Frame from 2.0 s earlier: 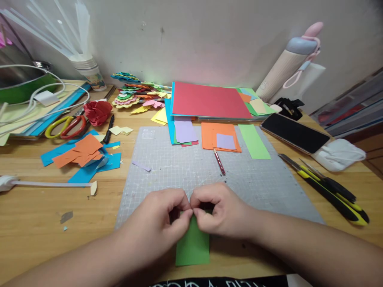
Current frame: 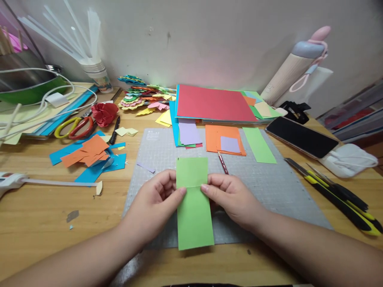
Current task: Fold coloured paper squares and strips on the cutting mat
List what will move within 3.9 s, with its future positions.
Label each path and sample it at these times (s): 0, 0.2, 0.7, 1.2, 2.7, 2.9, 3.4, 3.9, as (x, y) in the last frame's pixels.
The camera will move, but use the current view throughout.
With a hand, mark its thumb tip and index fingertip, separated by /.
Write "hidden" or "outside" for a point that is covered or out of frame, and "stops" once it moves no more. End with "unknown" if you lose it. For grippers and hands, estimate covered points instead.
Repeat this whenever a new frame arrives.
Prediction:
green paper strip: (194, 204) (193, 205) (197, 219) (194, 224) (207, 240) (222, 224) (189, 234) (192, 242)
left hand: (191, 188)/(189, 187) (188, 185)/(188, 182) (187, 190)/(187, 185) (193, 208)/(190, 212) (186, 219)/(182, 223) (183, 210)/(177, 214) (191, 206)/(183, 216) (192, 215)/(182, 226)
right hand: (198, 189)/(199, 196) (198, 193)/(189, 184) (206, 196)/(198, 199) (200, 204)/(203, 209) (203, 212)/(213, 225) (219, 190)/(228, 203) (202, 200)/(201, 188) (206, 219)/(205, 197)

